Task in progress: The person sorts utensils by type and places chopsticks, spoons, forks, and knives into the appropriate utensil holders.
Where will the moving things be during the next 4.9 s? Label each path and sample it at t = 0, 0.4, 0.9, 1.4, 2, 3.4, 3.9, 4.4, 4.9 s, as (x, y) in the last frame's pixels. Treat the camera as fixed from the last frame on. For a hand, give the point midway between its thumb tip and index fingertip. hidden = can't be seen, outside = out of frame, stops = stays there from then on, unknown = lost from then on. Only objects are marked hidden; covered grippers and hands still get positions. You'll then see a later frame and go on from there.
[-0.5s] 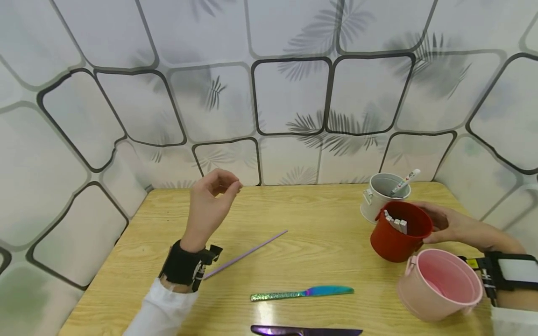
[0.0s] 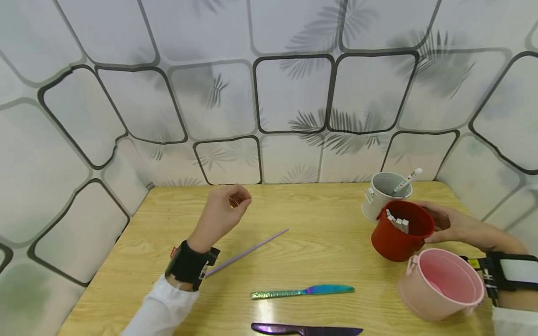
thin purple chopstick: (246, 253) (246, 253) (246, 253) (265, 243) (266, 241) (281, 233) (292, 220) (328, 197) (350, 175)
left hand: (251, 202) (258, 228) (259, 240) (261, 244) (260, 245) (275, 237) (285, 225) (321, 204) (345, 183)

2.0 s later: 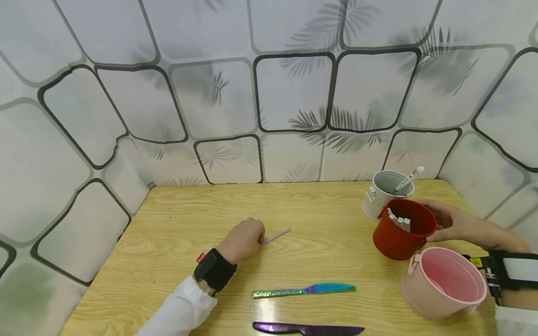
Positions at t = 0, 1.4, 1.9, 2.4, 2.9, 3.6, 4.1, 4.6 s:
thin purple chopstick: (267, 241) (282, 232) (293, 219) (329, 196) (351, 174) (362, 182) (373, 191) (380, 198)
left hand: (261, 244) (276, 236) (286, 224) (322, 203) (346, 183) (361, 181) (370, 191) (376, 198)

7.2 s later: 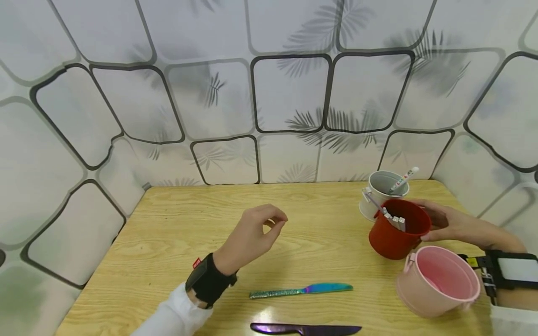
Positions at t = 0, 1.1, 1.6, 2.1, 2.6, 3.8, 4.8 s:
iridescent blue-green knife: (302, 291) (302, 291) (302, 291) (302, 291) (306, 289) (313, 270) (349, 219)
left hand: (286, 224) (280, 225) (285, 230) (296, 250) (301, 291) (304, 275) (345, 228)
right hand: (411, 217) (453, 257) (443, 266) stops

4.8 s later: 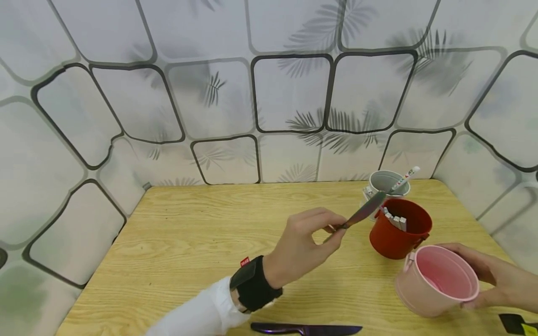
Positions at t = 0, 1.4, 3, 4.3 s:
iridescent blue-green knife: (350, 222) (439, 247) (431, 267) (480, 304)
left hand: (346, 230) (433, 255) (425, 273) (348, 295)

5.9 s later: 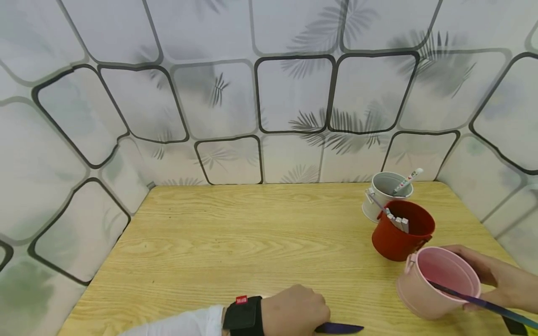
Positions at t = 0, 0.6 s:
left hand: (320, 334) (319, 320)

